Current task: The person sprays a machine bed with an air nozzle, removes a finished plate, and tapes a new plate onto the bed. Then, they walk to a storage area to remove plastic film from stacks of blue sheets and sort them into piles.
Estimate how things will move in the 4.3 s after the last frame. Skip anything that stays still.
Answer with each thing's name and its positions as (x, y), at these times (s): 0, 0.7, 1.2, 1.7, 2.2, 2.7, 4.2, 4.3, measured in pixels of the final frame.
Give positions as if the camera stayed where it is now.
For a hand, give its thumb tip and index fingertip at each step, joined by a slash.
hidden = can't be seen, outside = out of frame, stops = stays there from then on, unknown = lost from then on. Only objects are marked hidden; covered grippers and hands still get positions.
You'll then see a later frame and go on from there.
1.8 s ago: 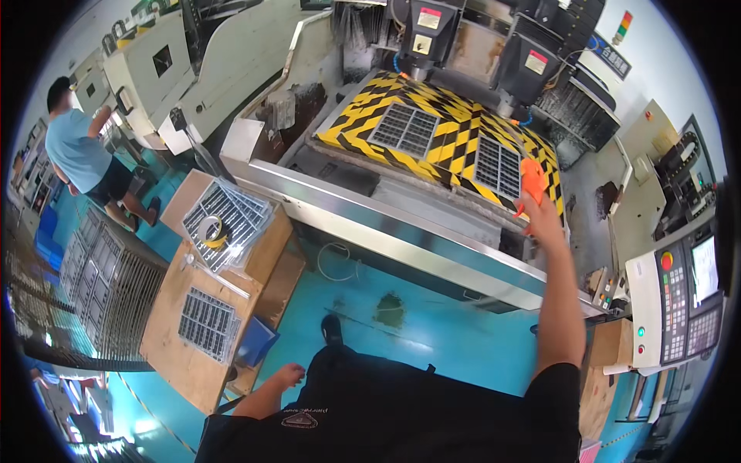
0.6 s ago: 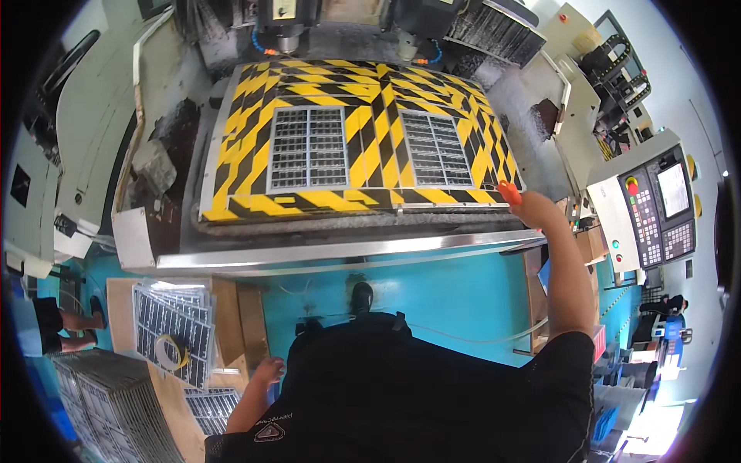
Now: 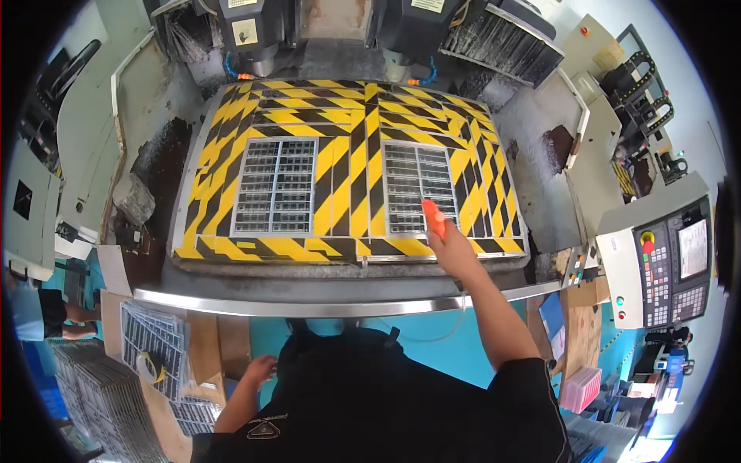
orange air nozzle gun: (434, 219) (395, 265) (318, 197) (281, 175) (453, 202) (534, 279) (530, 293) (530, 293)
machined gray grid plate: (418, 186) (418, 186) (418, 186) (418, 186) (418, 186) (418, 186) (283, 184) (282, 186)
left hand: (274, 358)/(278, 359) (262, 355)/(266, 354) (255, 344)/(258, 343) (253, 349)/(257, 349) (254, 354)/(259, 354) (266, 346)/(269, 349) (240, 207)/(240, 214) (242, 206)/(242, 213)
right hand: (442, 220)/(451, 219) (414, 272)/(428, 263) (329, 216)/(343, 210) (288, 192)/(303, 190) (449, 218)/(459, 221) (529, 300)/(531, 296) (330, 197)/(330, 197) (324, 203)/(325, 204)

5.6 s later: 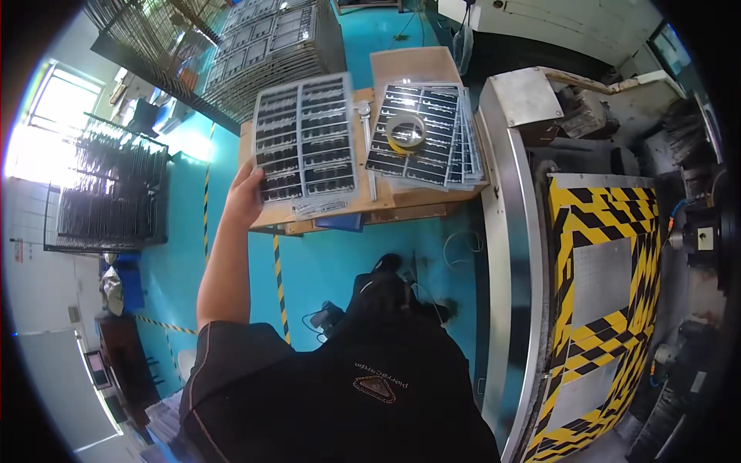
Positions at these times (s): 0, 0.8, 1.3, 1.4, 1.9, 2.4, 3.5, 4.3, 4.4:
orange air nozzle gun: hidden (451, 352) (503, 385) (555, 405) (615, 325) (552, 416) (585, 400) outside outside
machined gray grid plate: (304, 139) (312, 168) stops
yellow tape roll: (405, 132) (406, 117) (420, 127) (423, 120) stops
left hand: (264, 171)/(270, 153) (405, 133)/(401, 125) (403, 153)/(403, 132) (403, 183)/(410, 147) (396, 209)/(407, 153) (386, 204)/(405, 150) (380, 196)/(404, 145) (390, 163)/(390, 138) (371, 141)/(359, 131)
right hand: (494, 391)/(503, 381) (431, 370)/(460, 383) (475, 382)/(480, 388) (528, 397)/(526, 407) (595, 321)/(592, 331) (527, 418)/(530, 425) (571, 397)/(563, 408) (439, 427)/(434, 426) (432, 392)/(433, 389)

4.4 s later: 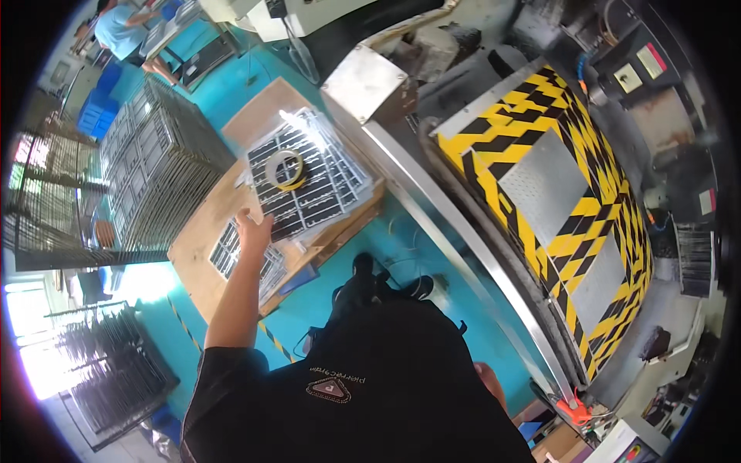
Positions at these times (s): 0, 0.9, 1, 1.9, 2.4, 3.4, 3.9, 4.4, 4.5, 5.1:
black printed plate: (301, 177) (285, 187) (281, 191) (490, 220) (544, 193) (544, 183) stops
black printed plate: hidden (335, 178) (335, 178) (603, 280) stops
yellow tape roll: (286, 170) (274, 170) (267, 178) (487, 208) (550, 186) (553, 173) stops
left hand: (264, 215)/(250, 213) (261, 225)/(265, 205) (254, 237)/(260, 213) (447, 234)/(453, 215) (513, 190)/(516, 179) (494, 175)/(518, 163) stops
right hand: (471, 366)/(470, 362) (361, 231)/(369, 215) (359, 228)/(371, 202) (609, 313)/(612, 308) (570, 261)/(564, 250) (550, 228)/(551, 228) (551, 229)/(551, 228) unknown

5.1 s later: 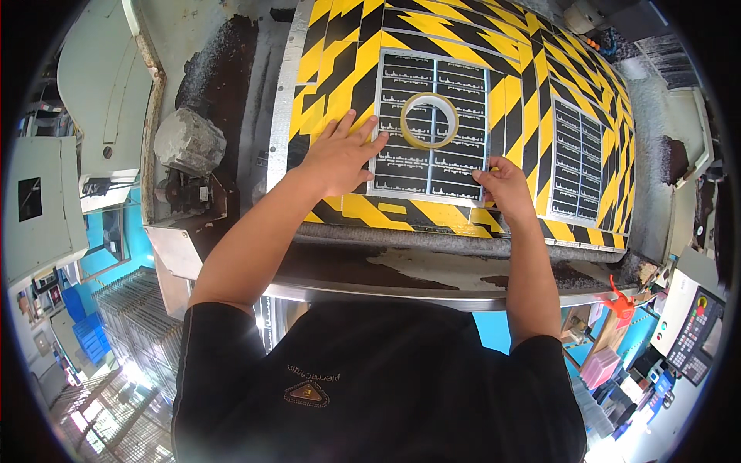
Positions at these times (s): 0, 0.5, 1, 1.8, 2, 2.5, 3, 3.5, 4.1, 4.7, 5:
right hand: (475, 172)/(477, 166) (476, 173)/(478, 167) (475, 173)/(479, 170) (469, 176)/(491, 143) (467, 180)/(487, 143) (473, 180)/(498, 146) (604, 190)/(605, 185) (595, 194)/(592, 187) (590, 194)/(590, 190) stops

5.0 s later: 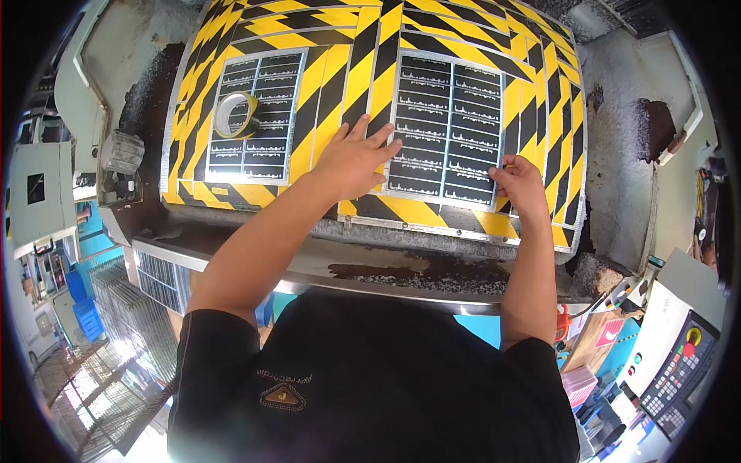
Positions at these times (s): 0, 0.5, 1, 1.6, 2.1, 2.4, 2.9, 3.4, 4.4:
orange air nozzle gun: (563, 323) (563, 323) (563, 323) (563, 323) (563, 323) (563, 323) (563, 323) (541, 289) (459, 350)
yellow tape roll: (236, 115) (236, 115) (236, 115) (236, 115) (236, 115) (236, 115) (236, 115) (237, 110) (165, 264)
left hand: (381, 176)/(398, 142) (382, 188)/(398, 143) (382, 187)/(417, 134) (381, 188)/(421, 135) (385, 188)/(425, 136) (379, 189)/(418, 135) (380, 190)/(420, 136) (259, 134)/(247, 99) (210, 298)/(193, 283)
right hand: (491, 169)/(496, 164) (491, 169)/(496, 165) (491, 170)/(496, 165) (491, 170)/(495, 167) (495, 173)/(505, 164) (590, 230)/(610, 198) (614, 279)/(632, 286) (521, 288)/(539, 274) (419, 349)/(418, 338)

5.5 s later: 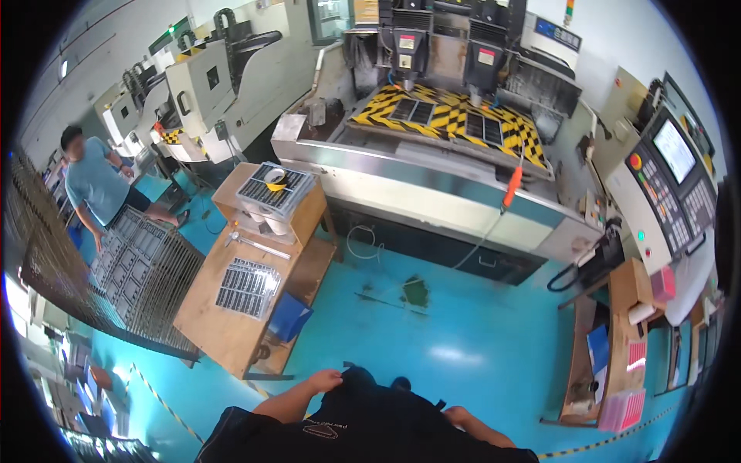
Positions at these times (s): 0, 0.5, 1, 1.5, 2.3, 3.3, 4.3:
left hand: (344, 382)/(343, 377) (310, 423)/(307, 422) (293, 441)/(292, 436) (442, 456)/(442, 452) outside outside unknown
right hand: (442, 411)/(445, 417) outside outside outside outside outside unknown

